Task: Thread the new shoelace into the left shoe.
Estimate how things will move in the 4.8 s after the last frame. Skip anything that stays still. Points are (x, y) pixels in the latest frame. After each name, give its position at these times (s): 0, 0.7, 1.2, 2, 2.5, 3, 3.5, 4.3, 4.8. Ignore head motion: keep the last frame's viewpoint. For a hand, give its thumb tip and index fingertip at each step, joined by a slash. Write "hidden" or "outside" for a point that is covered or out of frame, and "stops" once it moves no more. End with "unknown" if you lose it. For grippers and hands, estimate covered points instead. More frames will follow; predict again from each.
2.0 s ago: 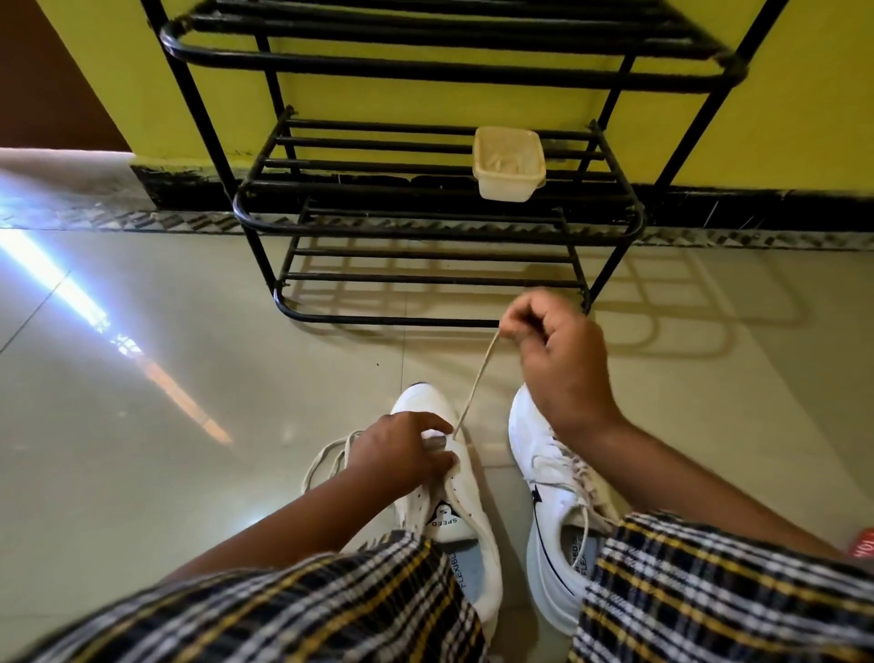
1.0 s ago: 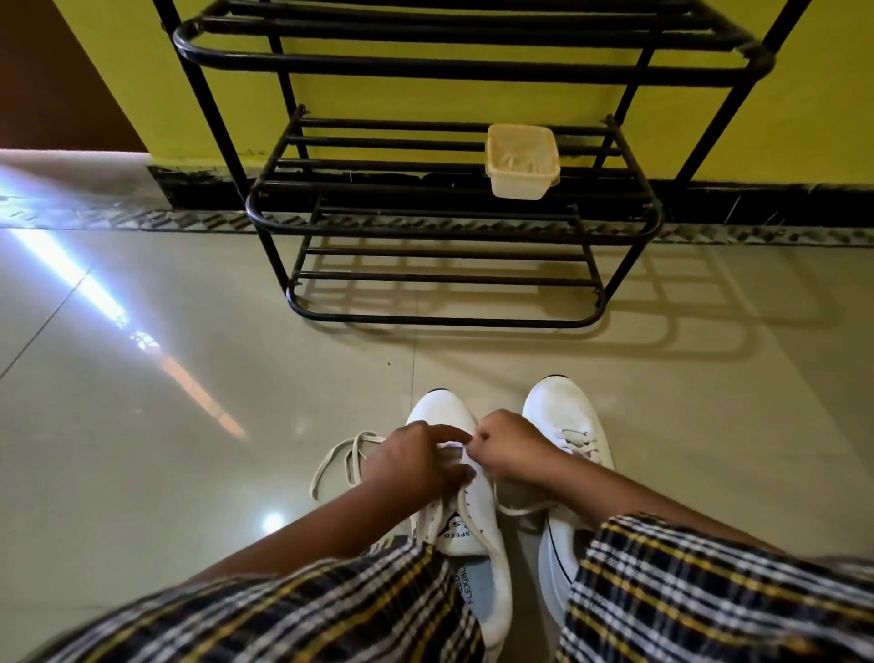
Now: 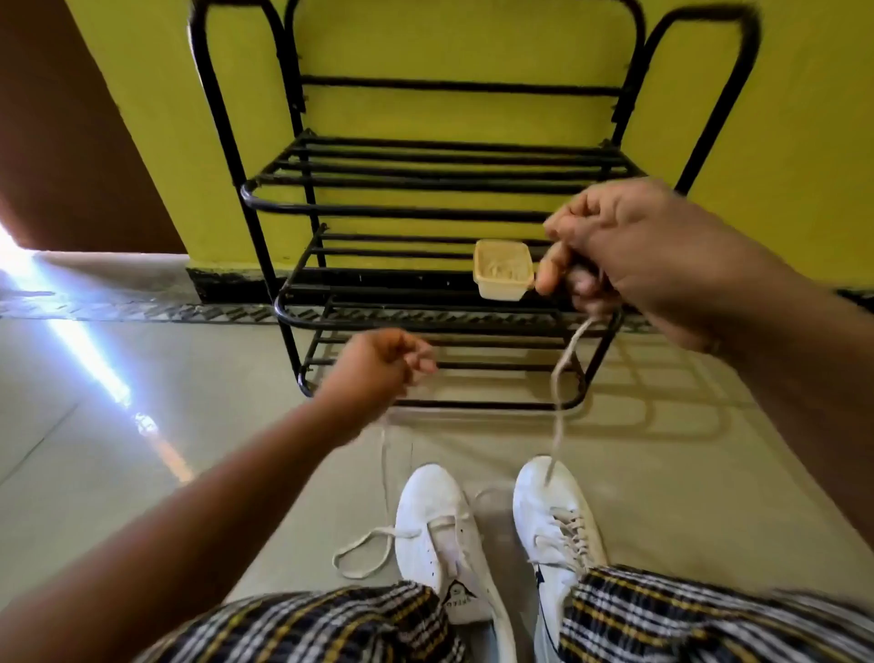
white sneaker, partly laced: (448, 558) (448, 558) (448, 558) (459, 580) (464, 585) (449, 563) stops
loose off-white shoelace: (557, 376) (466, 139) (396, 423) (451, 526) (477, 517) (559, 368) (554, 98) (549, 428) (439, 526)
left hand: (414, 362)/(431, 358) outside (423, 177)/(431, 176) (425, 550)/(478, 519) (433, 569)/(477, 525) (431, 239)/(439, 238) unknown
right hand: (555, 217)/(534, 242) outside (528, 175)/(543, 202) (474, 515)/(477, 523) (499, 498)/(488, 503) (572, 164)/(573, 159) unknown

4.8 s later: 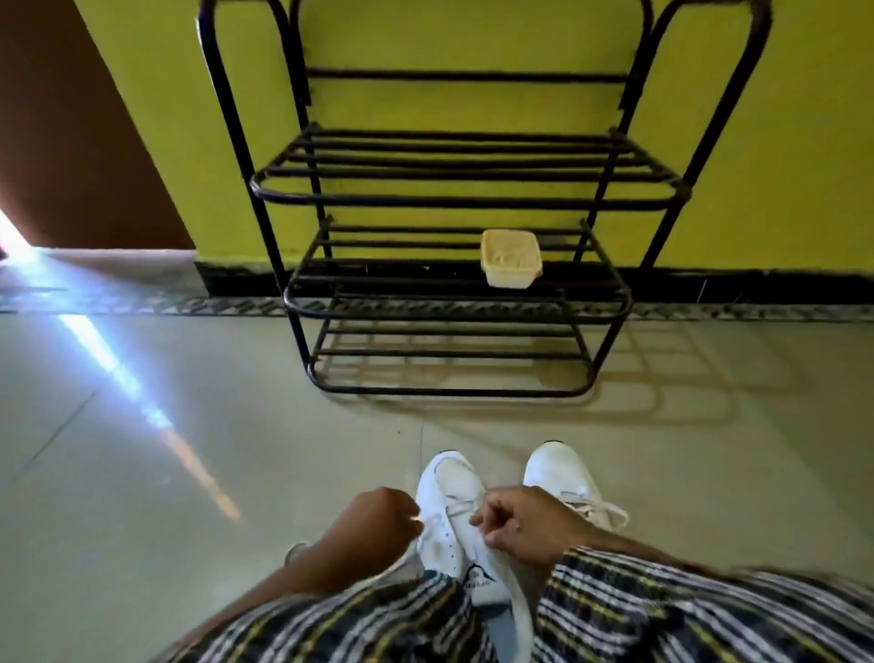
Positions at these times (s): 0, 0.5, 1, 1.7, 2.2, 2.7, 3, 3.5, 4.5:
white sneaker, partly laced: (462, 540) (467, 538) (471, 547) (482, 580) stops
loose off-white shoelace: (451, 509) (461, 509) (418, 506) (441, 251) (547, 12) outside outside outside (438, 502)
left hand: (420, 514)/(417, 515) (432, 501)/(428, 515) (381, 476)/(409, 464) outside unknown
right hand: (489, 538)/(491, 532) (476, 552)/(471, 544) (475, 517)/(477, 524) outside unknown

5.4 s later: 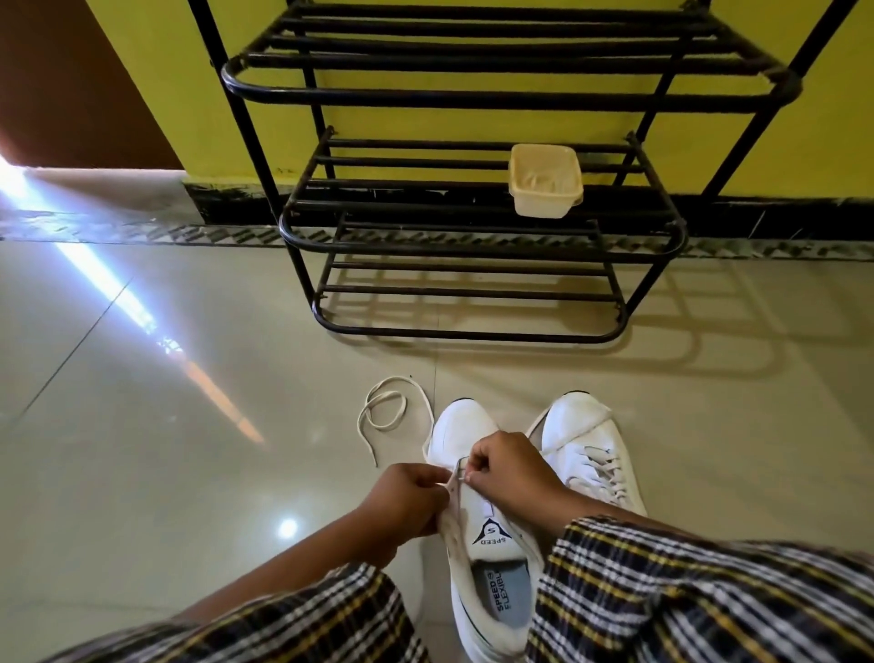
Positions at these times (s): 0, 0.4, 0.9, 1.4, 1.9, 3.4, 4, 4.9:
white sneaker, partly laced: (485, 526) (482, 524) (485, 527) (495, 551) (495, 557) (481, 569) stops
loose off-white shoelace: (410, 403) (409, 403) (409, 402) (462, 468) (487, 481) (467, 487) (419, 438) (421, 434)
left hand: (438, 497)/(465, 486) (429, 501)/(467, 501) (443, 465)/(454, 471) (430, 429)/(443, 424) (432, 448)/(448, 465) (442, 478)/(442, 468) (319, 310)/(348, 323) (376, 443)/(395, 466)
right hand: (468, 465)/(470, 477) (466, 461)/(469, 478) (468, 476)/(459, 474) (506, 505)/(515, 520) (571, 424)/(559, 430) (508, 557)/(502, 530) (508, 559)/(504, 534) (499, 556)/(506, 540)

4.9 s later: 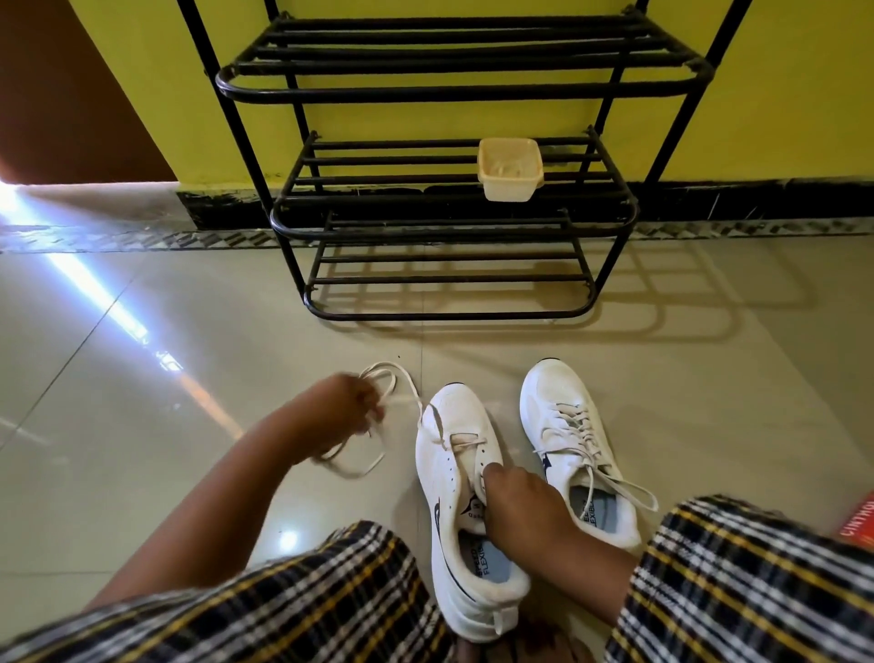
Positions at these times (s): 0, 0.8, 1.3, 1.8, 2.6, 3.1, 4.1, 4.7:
white sneaker, partly laced: (463, 506) (465, 501) (470, 497) (470, 497) (470, 497) (472, 496) (477, 489) (478, 484)
loose off-white shoelace: (407, 390) (430, 438) (445, 405) (412, 412) (454, 428) (458, 438) (472, 442) (471, 438)
left hand: (366, 399)/(384, 418) (431, 421)/(420, 435) (441, 343)/(465, 349) (304, 372)/(322, 381) (420, 421)/(429, 426) (452, 431)/(459, 441) (470, 456)/(482, 455) (478, 441)/(462, 426)
right hand: (483, 498)/(489, 485) (492, 491)/(485, 475) (392, 479)/(390, 455) (539, 408)/(547, 429) (488, 418)/(499, 428) (461, 475)/(505, 491) (484, 467)/(502, 476) (480, 468)/(491, 490)

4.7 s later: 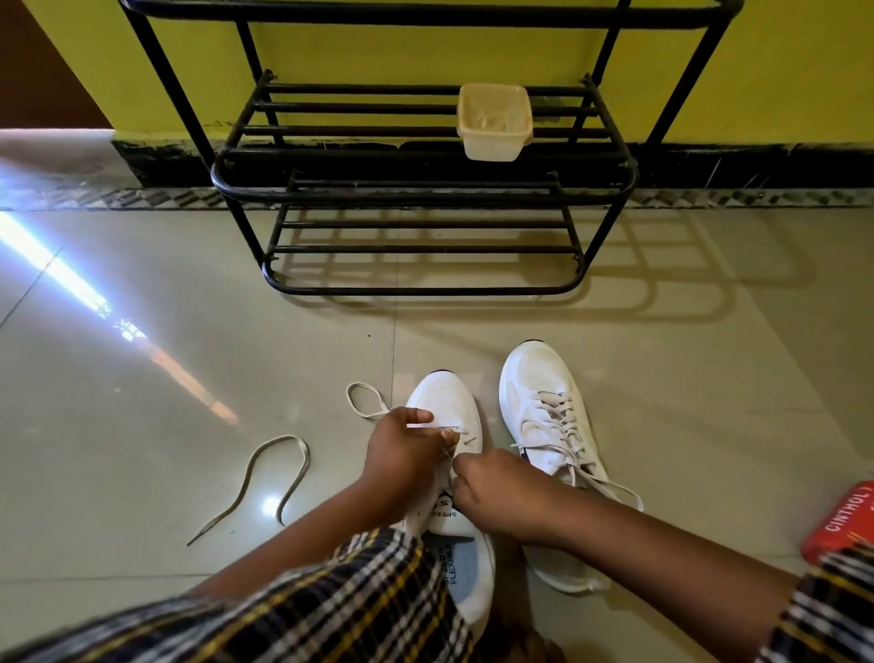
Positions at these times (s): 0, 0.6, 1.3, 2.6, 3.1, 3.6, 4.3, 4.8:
loose off-white shoelace: (444, 432) (424, 439) (422, 430) (435, 430) (489, 378) (443, 434) (472, 427) (441, 430)
left hand: (451, 435)/(434, 418) (446, 500)/(395, 438) (456, 496)/(412, 433) (441, 481)/(432, 433) (440, 489)/(443, 456) (444, 486)/(437, 447) (442, 487)/(439, 448) (432, 476)/(426, 441)
right hand: (452, 469)/(463, 492) (471, 426)/(470, 435) (463, 428)/(480, 430) (477, 429)/(477, 441) (535, 285)/(532, 303) (468, 424)/(465, 412) (493, 394)/(494, 395) (452, 407)/(438, 408)

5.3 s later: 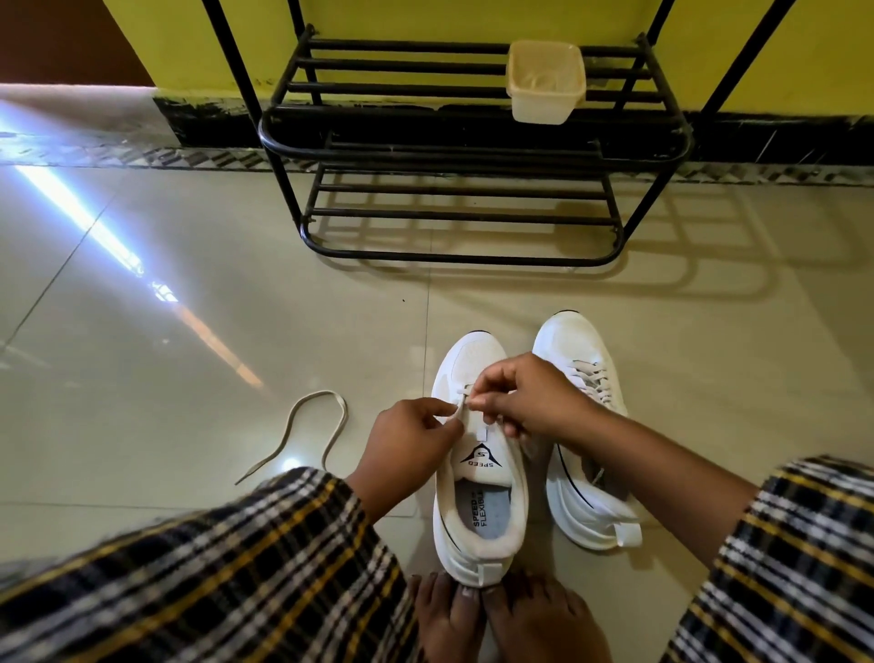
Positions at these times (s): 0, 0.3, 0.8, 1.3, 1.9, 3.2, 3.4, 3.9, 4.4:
loose off-white shoelace: (463, 396) (468, 393) (462, 398) (459, 398) (464, 398) (475, 400) (473, 397) (444, 404) (430, 369)
left hand: (459, 410)/(460, 404) (439, 420)/(462, 413) (439, 422)/(462, 414) (439, 423)/(458, 412) (456, 419)/(463, 402) (456, 407)/(459, 411) (451, 397)/(453, 407) (402, 345)/(413, 353) (385, 303)/(401, 313)
right hand: (474, 399)/(472, 406) (494, 390)/(485, 386) (469, 399)/(460, 395) (470, 406)/(467, 416) (466, 404)/(466, 421) (490, 461)/(471, 454) (488, 465)/(471, 455) (484, 467)/(473, 450) (483, 469)/(469, 446)

